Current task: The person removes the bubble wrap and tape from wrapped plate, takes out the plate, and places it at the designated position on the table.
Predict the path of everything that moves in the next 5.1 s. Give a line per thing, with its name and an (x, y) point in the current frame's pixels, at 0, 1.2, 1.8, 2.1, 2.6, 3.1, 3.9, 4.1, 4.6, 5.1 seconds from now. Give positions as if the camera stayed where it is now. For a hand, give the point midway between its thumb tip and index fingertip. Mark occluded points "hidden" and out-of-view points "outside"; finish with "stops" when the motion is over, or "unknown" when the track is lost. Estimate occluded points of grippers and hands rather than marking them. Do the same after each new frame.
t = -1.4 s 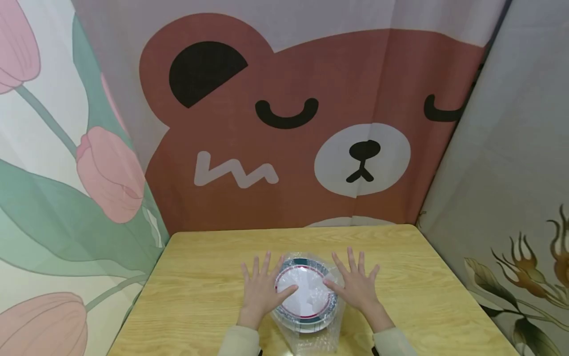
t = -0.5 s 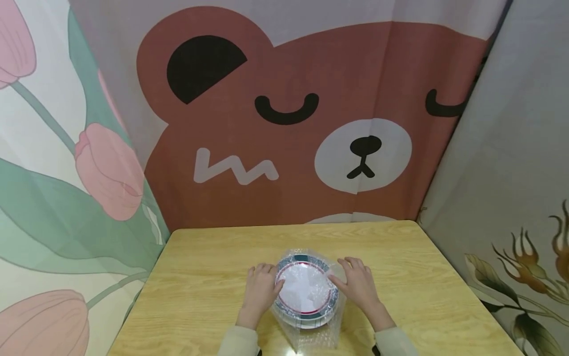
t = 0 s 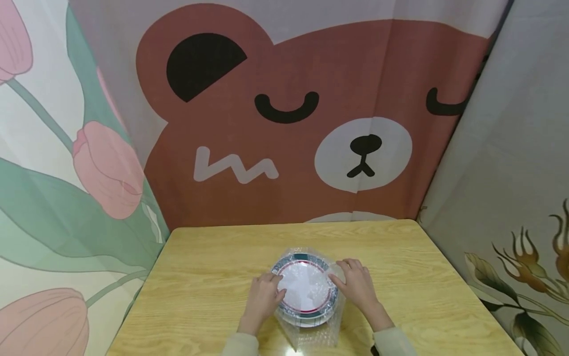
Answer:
left hand: (286, 284) (291, 298) stops
right hand: (336, 270) (333, 274) (330, 278) (330, 279) (327, 282) (321, 284) (316, 290) (314, 291) (310, 297) (309, 298)

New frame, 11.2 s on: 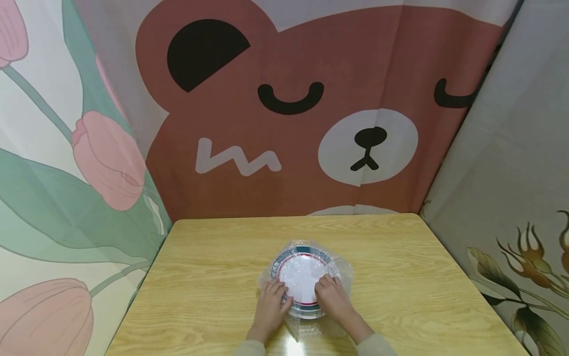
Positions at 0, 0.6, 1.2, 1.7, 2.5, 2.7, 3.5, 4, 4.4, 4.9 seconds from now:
right hand: (321, 294) (323, 296) (328, 296) (330, 297) (335, 298) (337, 299) (344, 301) (352, 304) (357, 307) (364, 309)

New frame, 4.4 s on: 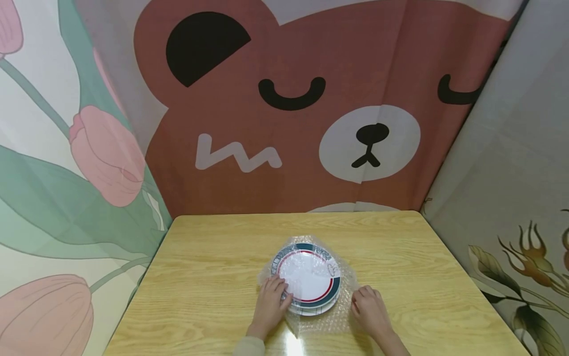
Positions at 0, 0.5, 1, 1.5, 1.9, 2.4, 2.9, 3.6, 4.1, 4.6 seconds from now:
right hand: (357, 304) (364, 306) (368, 309) (367, 310) (368, 310) (364, 301) (359, 293) (351, 287) (344, 284) (338, 282)

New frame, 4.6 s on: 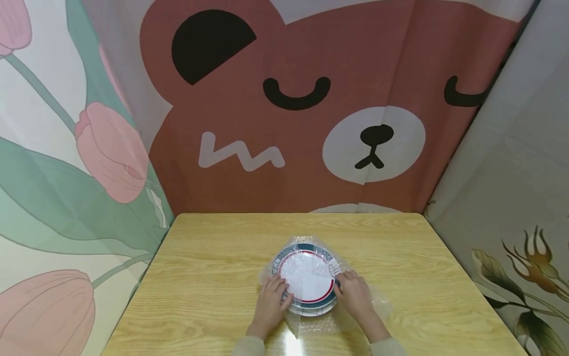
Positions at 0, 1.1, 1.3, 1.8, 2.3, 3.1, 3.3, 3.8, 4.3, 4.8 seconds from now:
right hand: (339, 284) (331, 280) (327, 282) (325, 282) (319, 279) (317, 275) stops

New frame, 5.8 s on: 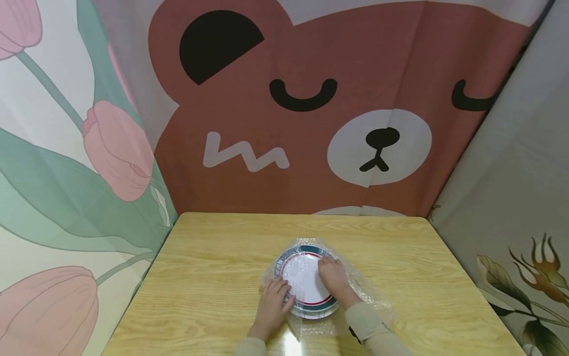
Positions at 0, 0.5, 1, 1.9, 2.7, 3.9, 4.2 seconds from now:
right hand: (325, 267) (328, 265) (334, 264) (345, 261) (352, 254) (360, 265) (360, 269)

